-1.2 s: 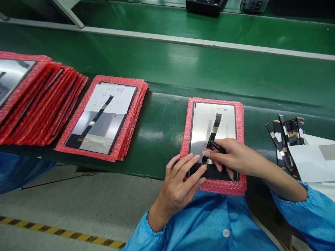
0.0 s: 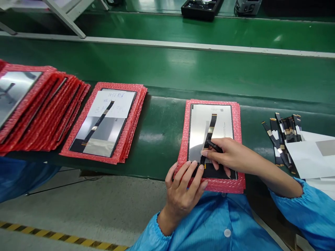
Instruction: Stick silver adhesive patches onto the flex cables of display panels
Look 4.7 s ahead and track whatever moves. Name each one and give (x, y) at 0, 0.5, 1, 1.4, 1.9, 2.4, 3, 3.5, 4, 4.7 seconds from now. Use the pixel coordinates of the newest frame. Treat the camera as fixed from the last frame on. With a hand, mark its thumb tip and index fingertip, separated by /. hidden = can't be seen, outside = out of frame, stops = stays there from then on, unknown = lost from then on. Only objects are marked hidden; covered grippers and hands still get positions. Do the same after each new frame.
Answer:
black tweezers: (215, 146) (240, 148) outside outside outside outside outside outside outside (324, 206)
black flex cable: (209, 138) (221, 140) stops
silver adhesive patch: hidden hidden hidden hidden outside outside outside outside (319, 173) (247, 175)
white backing sheet with silver patches: (314, 158) (314, 158) (314, 158) (314, 158) (314, 158) (314, 158) (314, 158) (316, 164) (326, 166) (326, 166)
left hand: (206, 182)/(204, 169) (199, 181)/(205, 169) (215, 177)/(233, 170) (330, 191)/outside outside (331, 191)/outside outside outside outside (231, 181)/(217, 183)
right hand: (204, 156)/(211, 161) (228, 151)/(230, 155) outside/(327, 182) outside outside outside outside outside unknown

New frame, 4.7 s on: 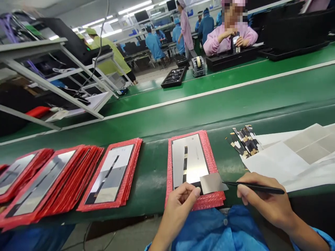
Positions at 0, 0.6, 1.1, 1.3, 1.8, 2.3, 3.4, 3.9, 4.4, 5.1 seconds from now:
black tweezers: (254, 187) (248, 188) (232, 188) stops
silver adhesive patch: (213, 183) (208, 188) (199, 188) stops
left hand: (200, 192)/(197, 199) (200, 193)/(197, 203) (191, 195)/(190, 201) (191, 194)/(190, 200) (191, 194)/(190, 199) stops
right hand: (240, 188)/(239, 192) (234, 191)/(232, 191) (222, 190)/(221, 192) (222, 190)/(221, 192) (221, 188)/(220, 190) stops

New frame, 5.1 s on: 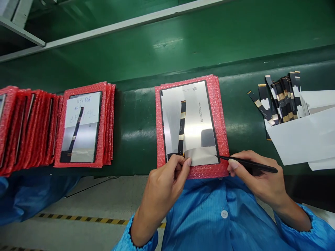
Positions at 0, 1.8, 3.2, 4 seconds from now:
black tweezers: (247, 163) hidden (232, 157) (235, 154)
left hand: (190, 164)/(187, 167) (191, 164)/(189, 167) (201, 174)/(205, 160) (194, 177)/(194, 159)

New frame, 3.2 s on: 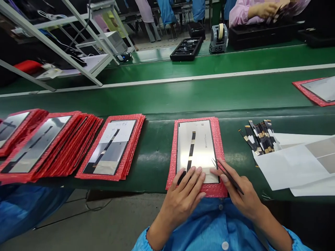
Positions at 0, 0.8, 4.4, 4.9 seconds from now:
black tweezers: (229, 176) (231, 174) (259, 168) outside
display panel on red bubble wrap: (322, 89) (322, 89) (322, 89) (283, 91)
left hand: (204, 194)/(208, 179) (198, 197)/(199, 178) unknown
right hand: (223, 180)/(220, 160) (224, 177)/(221, 160) (244, 163)/(237, 158) (320, 96)/(330, 104)

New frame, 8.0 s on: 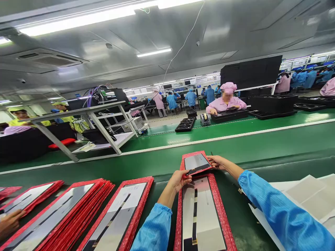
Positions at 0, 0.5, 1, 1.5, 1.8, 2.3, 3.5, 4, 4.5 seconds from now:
black tweezers: (213, 156) (219, 181) (228, 212) (232, 213) (253, 196) (251, 190) (231, 233) (218, 204) (214, 205)
display panel on red bubble wrap: (196, 163) (196, 191) (203, 220) (203, 220) (201, 214) stops
black flex cable: hidden hidden hidden hidden hidden (246, 189) (221, 245) (214, 207) (210, 207)
left hand: (189, 169)/(190, 170) (185, 211)/(183, 202) (183, 243)/(181, 245) (179, 241)/(179, 245) (179, 242)/(178, 246) (179, 244)/(180, 240) outside outside/(197, 239) outside/(197, 242)
right hand: (205, 157)/(210, 161) (211, 188)/(208, 181) (217, 213)/(213, 202) (224, 213)/(220, 205) (250, 202)/(256, 203) (248, 194)/(253, 198) (216, 250)/outside (207, 214)/(215, 223) (203, 214)/(210, 223)

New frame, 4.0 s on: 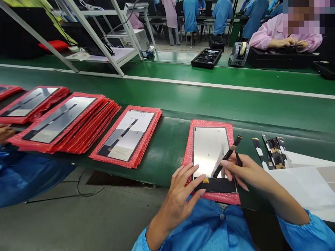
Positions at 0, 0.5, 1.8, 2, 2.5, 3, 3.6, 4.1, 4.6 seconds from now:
black tweezers: (238, 159) (233, 158) (217, 157) (216, 157) (215, 157) (214, 157) (219, 156) (268, 197) outside
black flex cable: (226, 157) (222, 155) (209, 154) (209, 154) (208, 154) (208, 154) (208, 154) (216, 157) (216, 157)
left hand: (202, 191)/(204, 176) (197, 189)/(205, 178) (194, 189)/(199, 178) (194, 189)/(199, 178) (200, 190)/(204, 177) (199, 192)/(207, 186) (203, 195)/(206, 182) (196, 191)/(202, 180) (242, 193)/(270, 192)
right hand: (223, 163)/(227, 172) (217, 162)/(221, 170) (205, 164)/(212, 171) (204, 164)/(212, 172) (204, 164)/(211, 170) (205, 164)/(212, 169) (208, 162)/(211, 161) (262, 187)/(255, 198) outside

